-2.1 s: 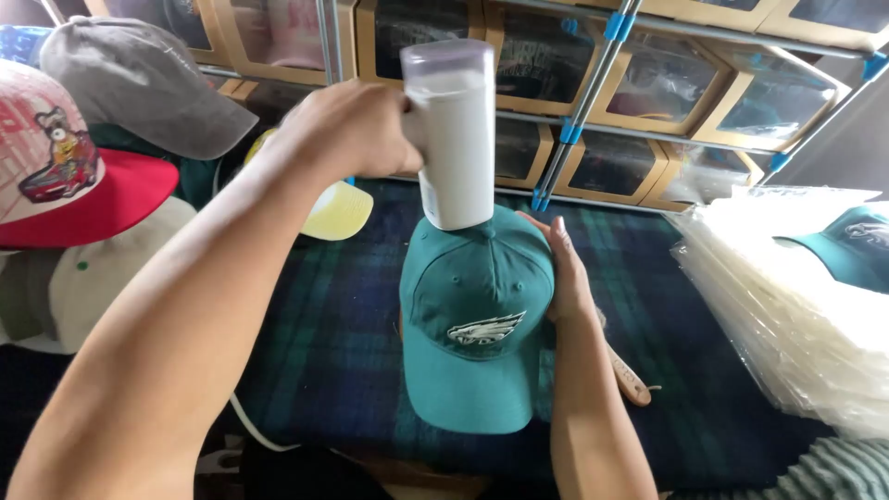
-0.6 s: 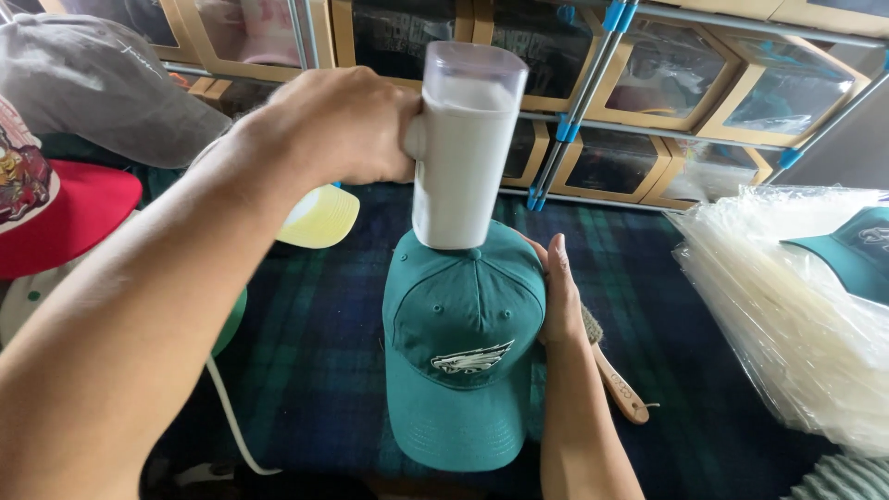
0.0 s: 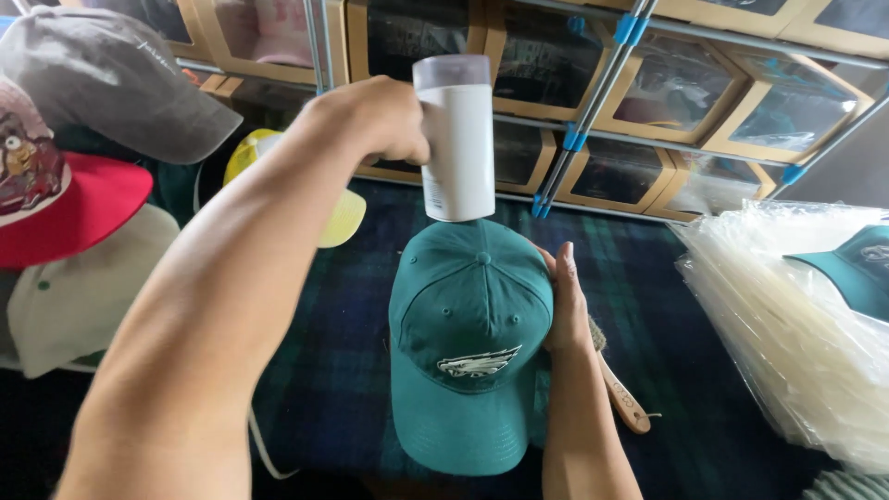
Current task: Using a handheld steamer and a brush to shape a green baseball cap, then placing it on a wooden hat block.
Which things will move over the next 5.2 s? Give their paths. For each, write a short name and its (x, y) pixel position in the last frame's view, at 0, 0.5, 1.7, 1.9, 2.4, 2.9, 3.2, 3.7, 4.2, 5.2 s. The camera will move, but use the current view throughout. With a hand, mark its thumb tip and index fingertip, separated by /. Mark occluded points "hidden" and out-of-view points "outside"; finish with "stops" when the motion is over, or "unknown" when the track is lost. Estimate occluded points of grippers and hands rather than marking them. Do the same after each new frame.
white handheld steamer: (456, 139) (453, 151) (316, 274) (314, 316) (320, 284) (315, 271) (427, 170) (538, 155) (523, 153) (399, 180)
left hand: (417, 158)/(400, 144) (389, 173)/(384, 172) (328, 320)/(307, 324) (327, 362)/(312, 369) (329, 329)/(315, 334) (331, 317)/(300, 330) (371, 194)/(357, 197) (498, 178)/(476, 140) (467, 172)/(461, 136) (348, 232)/(335, 193)
right hand: (568, 247)/(511, 241) (529, 231)/(512, 214) (541, 228)/(505, 222) (538, 229)/(501, 224) (533, 227)/(499, 224) (526, 229)/(497, 225) (530, 232)/(501, 223) (555, 220)/(507, 212) (575, 218)/(500, 221) (566, 222)/(503, 226)

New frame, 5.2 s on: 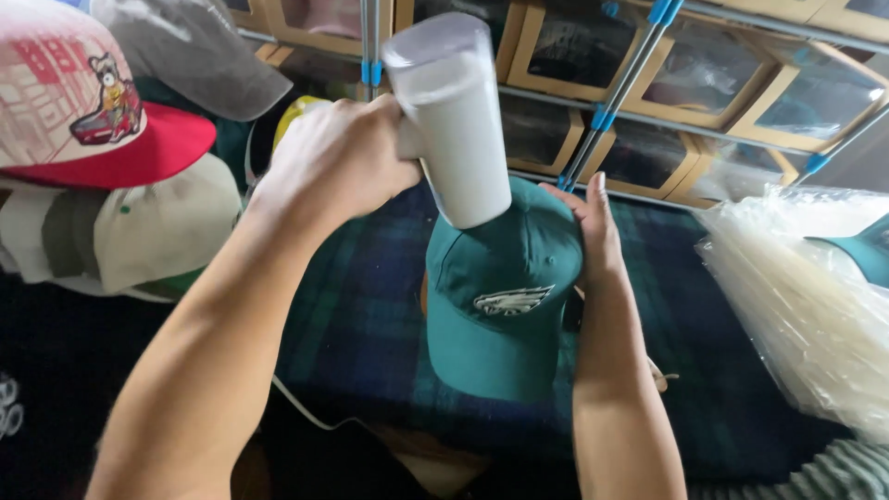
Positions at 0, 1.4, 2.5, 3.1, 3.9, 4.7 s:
white handheld steamer: (454, 122) (371, 176) (573, 115) (379, 94) (741, 139) (611, 144)
left hand: (406, 167)/(394, 134) (354, 222)/(350, 224) (532, 128)/(521, 84) (376, 149)/(335, 139) (499, 185)/(480, 164) (462, 206)/(469, 185)
right hand: (601, 175)/(536, 188) (597, 174)/(533, 185) (600, 175)/(541, 199) (606, 177)/(583, 182) (720, 241)/(722, 210) (666, 167)/(653, 155)

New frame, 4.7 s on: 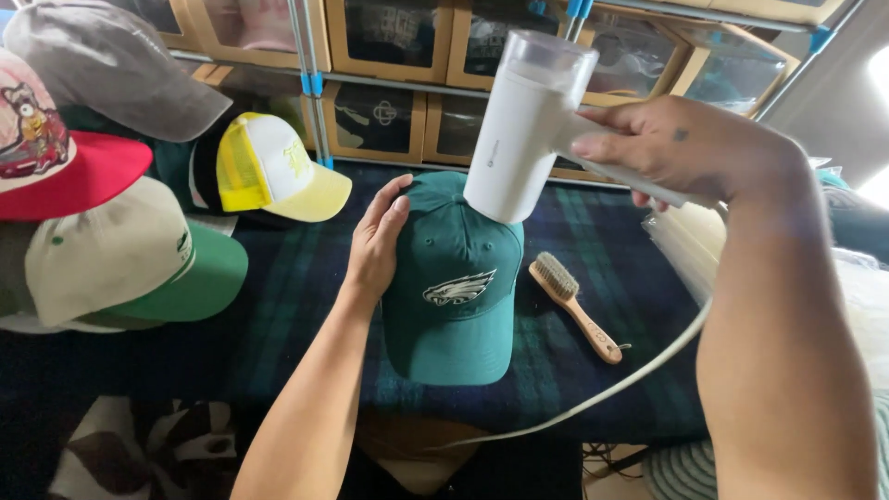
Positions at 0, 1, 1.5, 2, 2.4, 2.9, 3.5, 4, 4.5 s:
white handheld steamer: (526, 128) (557, 142) (594, 179) (584, 248) (560, 208) (586, 177) (483, 107) (489, 108) (494, 103)
right hand: (572, 144)/(569, 135) (601, 162)/(595, 167) (621, 230)/(617, 211) (597, 288)/(584, 282) (587, 237)/(577, 239) (621, 217)/(616, 207) (521, 123)/(533, 121) (531, 127)/(529, 109) (533, 107)/(546, 116)

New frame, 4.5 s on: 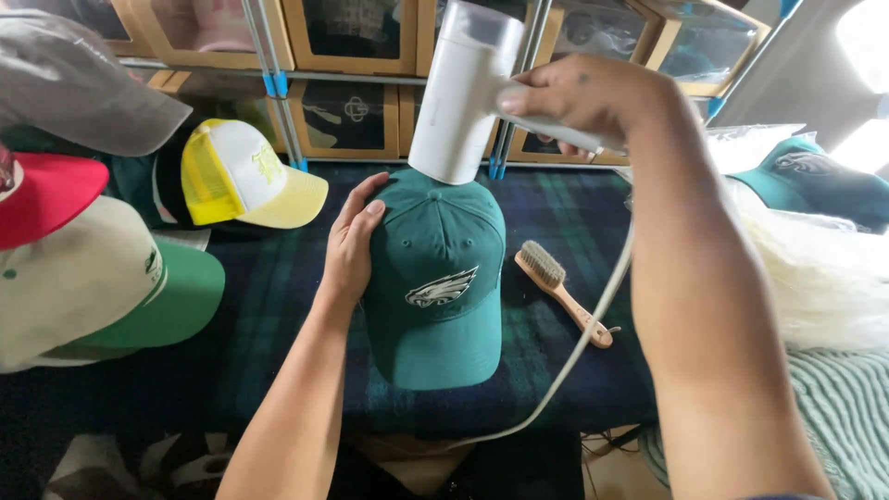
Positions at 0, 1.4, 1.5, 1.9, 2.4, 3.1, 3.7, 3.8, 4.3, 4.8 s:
white handheld steamer: (463, 94) (581, 212) (596, 241) (578, 323) (559, 238) (546, 192) (572, 236) (576, 256) (547, 159) (570, 322)
left hand: (378, 205)/(387, 179) (351, 209)/(377, 201) (353, 234)/(376, 226) (407, 353)/(374, 318) stops
right hand: (502, 96)/(517, 104) (605, 258)/(598, 247) (615, 299)/(616, 275) (559, 388)/(587, 346) (562, 323)/(573, 294) (575, 284)/(574, 223) (577, 321)/(594, 277) (575, 338)/(595, 292) (568, 240)/(573, 187) (530, 385)/(571, 343)

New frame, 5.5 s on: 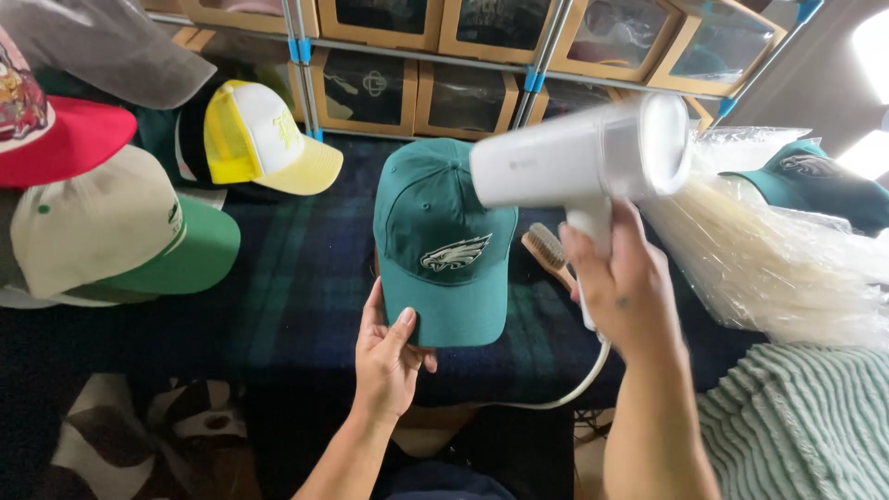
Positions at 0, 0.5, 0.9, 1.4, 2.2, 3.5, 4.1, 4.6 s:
white handheld steamer: (579, 157) (535, 229) (376, 219) (493, 110) (490, 127) (343, 262) (344, 282) (346, 283)
left hand: (410, 313)/(384, 278) (432, 356)/(406, 302) (401, 291)/(418, 285) (482, 183)/(432, 150) (470, 207)/(410, 155) (402, 269)/(365, 247) (391, 300)/(354, 259) (389, 309)/(349, 256)
right hand: (573, 232)/(585, 204) (531, 312)/(507, 314) (413, 339)/(409, 279) (516, 174)/(499, 155) (524, 183)/(509, 166) (486, 152)/(472, 140) stops

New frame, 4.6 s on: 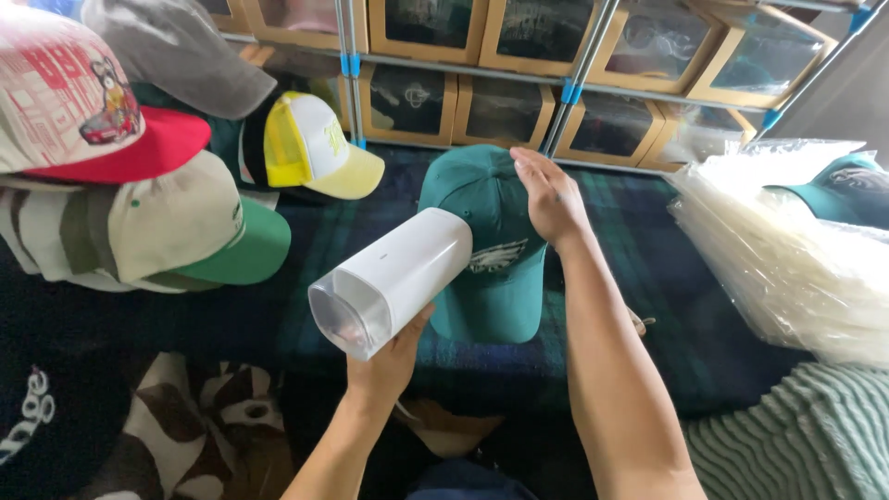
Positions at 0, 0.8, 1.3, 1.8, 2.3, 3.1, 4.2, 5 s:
white handheld steamer: (390, 279) (516, 158) (362, 240) (358, 205) (385, 253) (520, 113) (355, 222) (594, 232)
left hand: (430, 305)/(395, 254) (495, 238)/(464, 204) (405, 275)/(386, 287) (373, 225)/(367, 254) (422, 272)/(397, 307) (511, 179)/(459, 165) (357, 223)/(349, 262) (484, 298)/(450, 261)
right hand: (523, 160)/(509, 149) (503, 152)/(489, 145) (514, 149)/(496, 140) (515, 150)/(501, 142) (510, 151)/(498, 141) (514, 150)/(496, 158) (499, 156)/(488, 153) (589, 311)/(589, 298)

